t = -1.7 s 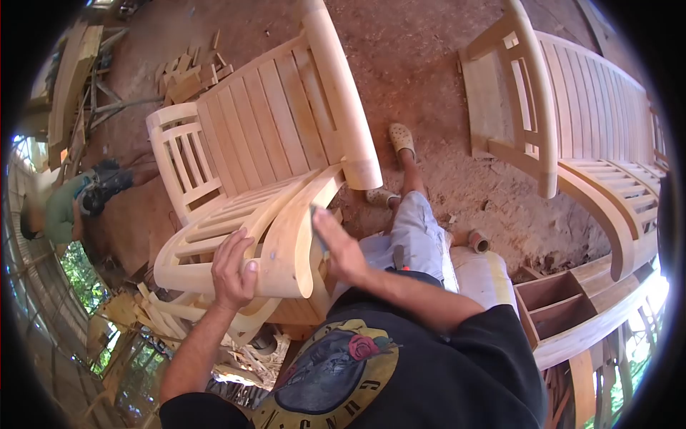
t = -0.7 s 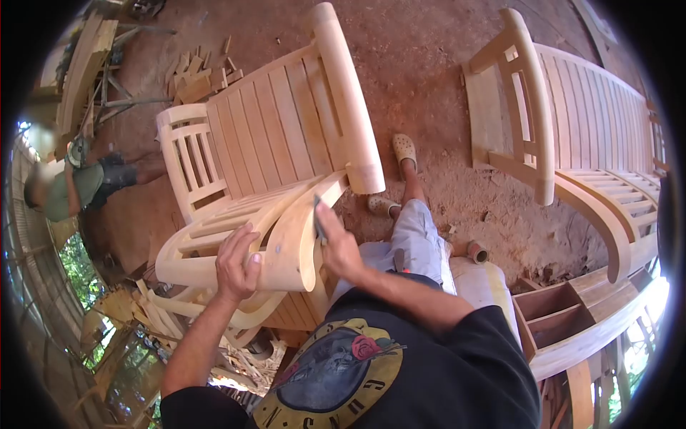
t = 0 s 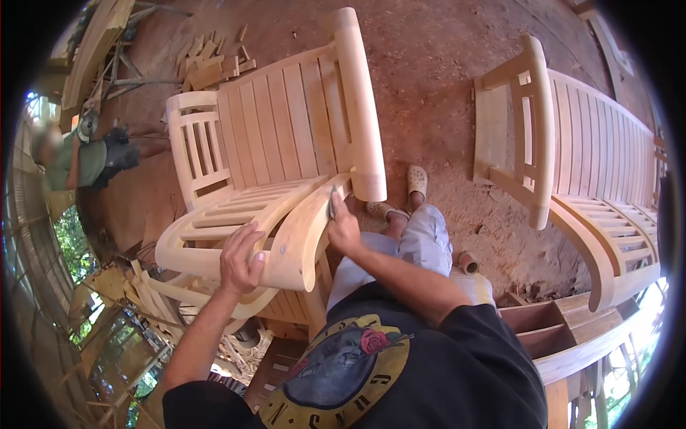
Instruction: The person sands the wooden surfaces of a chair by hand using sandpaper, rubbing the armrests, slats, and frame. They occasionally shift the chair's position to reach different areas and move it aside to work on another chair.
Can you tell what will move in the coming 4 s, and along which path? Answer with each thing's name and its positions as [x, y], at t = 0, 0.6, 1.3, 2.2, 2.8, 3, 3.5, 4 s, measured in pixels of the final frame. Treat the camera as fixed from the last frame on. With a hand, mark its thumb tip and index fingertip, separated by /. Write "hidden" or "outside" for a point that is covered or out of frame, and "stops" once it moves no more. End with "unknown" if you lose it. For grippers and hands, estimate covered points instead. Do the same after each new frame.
dark sandpaper sheet: [332, 205] [326, 222] [314, 276] [315, 260] [316, 290] [315, 270] [312, 287] [316, 248]
left hand: [260, 256]/[259, 234] [260, 255]/[261, 236] [267, 266]/[266, 248] [289, 292]/[268, 248] stops
right hand: [336, 225]/[333, 195] [334, 239]/[332, 207] [328, 289]/[313, 268] [326, 282]/[316, 260] [325, 306]/[316, 288] [322, 292]/[316, 270] [328, 301]/[313, 283] [328, 265]/[314, 243]

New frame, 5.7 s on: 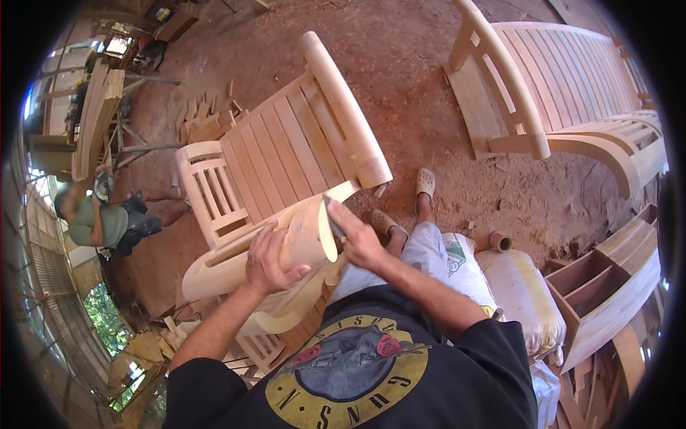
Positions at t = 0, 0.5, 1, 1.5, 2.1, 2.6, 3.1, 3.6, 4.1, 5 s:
dark sandpaper sheet: [332, 217] [327, 248] [325, 221] [328, 228] [337, 240] [336, 253] [338, 215] [359, 204] [354, 204] [350, 211]
right hand: [348, 240]/[330, 211] [349, 262]/[325, 233] [339, 240]/[323, 211] [349, 253]/[326, 223] [351, 267]/[334, 240] [355, 271]/[336, 243] [354, 232]/[343, 205] [361, 202]/[358, 197] [354, 204]/[353, 191] [351, 215]/[346, 198]

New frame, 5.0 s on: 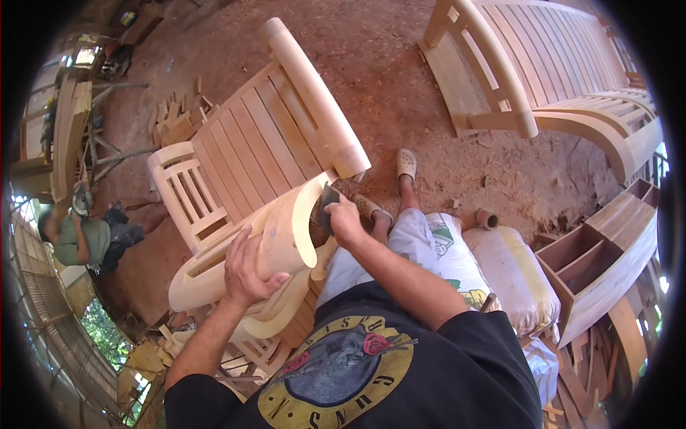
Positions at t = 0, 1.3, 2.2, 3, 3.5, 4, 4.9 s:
dark sandpaper sheet: [328, 206] [330, 272] [314, 259] [318, 255] [294, 262] [308, 266] [280, 258]
left hand: [289, 275]/[259, 237] [288, 274]/[258, 238] [284, 276]/[252, 235] [273, 237]/[275, 219] [275, 253]/[270, 250] [298, 280]/[283, 284] [259, 268]/[247, 279]
right hand: [329, 211]/[323, 193] [343, 268]/[333, 255] [335, 266]/[327, 257] [339, 267]/[314, 242] [328, 283]/[296, 244] [314, 236]/[319, 233] [292, 221]/[295, 219]

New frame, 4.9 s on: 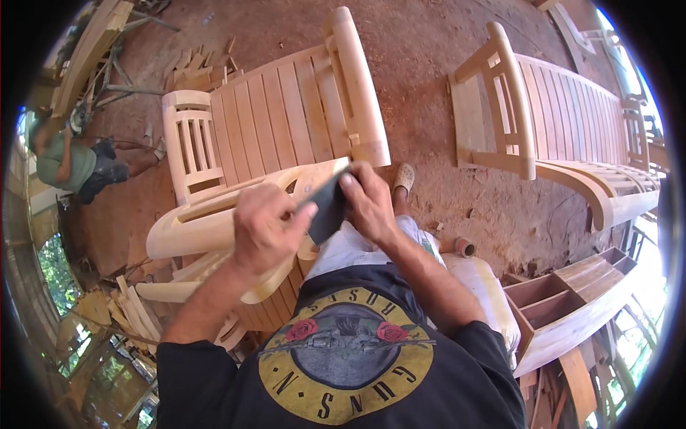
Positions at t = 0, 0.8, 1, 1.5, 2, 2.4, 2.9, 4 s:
dark sandpaper sheet: [327, 207] [401, 193] [375, 207] [351, 213] [342, 225] [352, 222] [364, 222] [413, 210]
left hand: [308, 209]/[291, 217] [352, 192]/[348, 186] [318, 146]/[316, 139] [317, 212]/[308, 179] [317, 208]/[307, 178] [318, 208]/[306, 179] [318, 210]/[307, 180] [308, 153]/[303, 140]
right hand: [346, 177]/[344, 178] [422, 184]/[420, 187] [394, 199]/[393, 203] [360, 212]/[353, 188] [348, 251]/[346, 216] [360, 230]/[356, 208] [369, 217]/[361, 203] [425, 210]/[417, 195]

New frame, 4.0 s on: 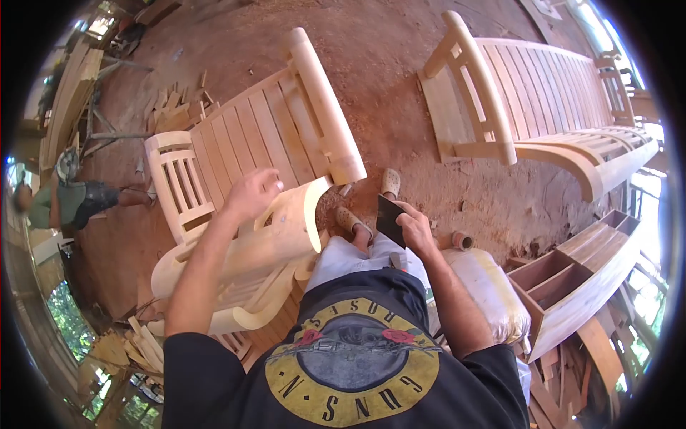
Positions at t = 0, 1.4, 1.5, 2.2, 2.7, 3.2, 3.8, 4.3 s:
dark sandpaper sheet: [390, 220] [355, 160] [359, 174] [342, 165] [333, 167] [355, 168] [354, 176] [352, 172]
left hand: [279, 185]/[273, 173] [365, 155]/[365, 157] [369, 166]/[368, 167] [224, 247]/[224, 287] [224, 247]/[224, 286] [223, 255]/[226, 291] stops
right hand: [401, 218]/[393, 204] [377, 160]/[339, 155] [376, 164]/[346, 171] [359, 160]/[345, 177] [353, 170]/[345, 183] [353, 173]/[344, 184] [355, 176]/[345, 188] [356, 168]/[344, 183]

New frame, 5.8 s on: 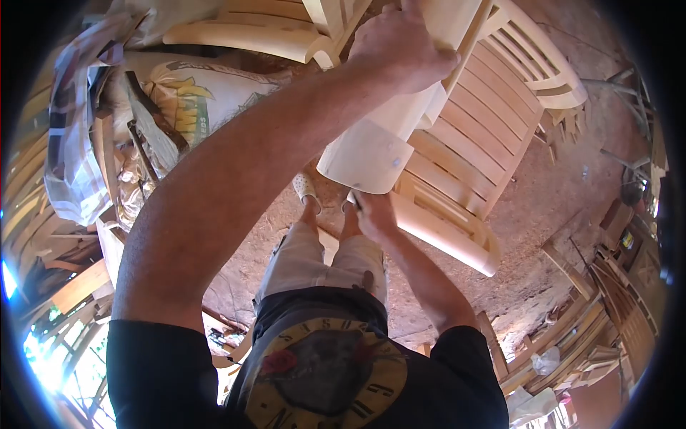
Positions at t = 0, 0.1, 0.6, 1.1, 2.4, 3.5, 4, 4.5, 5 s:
dark sandpaper sheet: [357, 201] [362, 200] [355, 199] [356, 196] [373, 203] [381, 205] [363, 195] [373, 201] [373, 198]
left hand: [450, 51]/outside [450, 50]/outside [449, 49]/outside [452, 51]/outside [467, 50]/outside [467, 49]/[407, 9] [468, 51]/[406, 11] [461, 47]/[404, 8] [460, 47]/[402, 11]
right hand: [362, 205]/[357, 186] [365, 203]/[360, 184] [363, 201]/[359, 184] [361, 200]/[356, 180] [380, 220]/[366, 200] [379, 224]/[368, 200] [369, 211]/[357, 186] [376, 222]/[364, 200] [382, 209]/[369, 193]

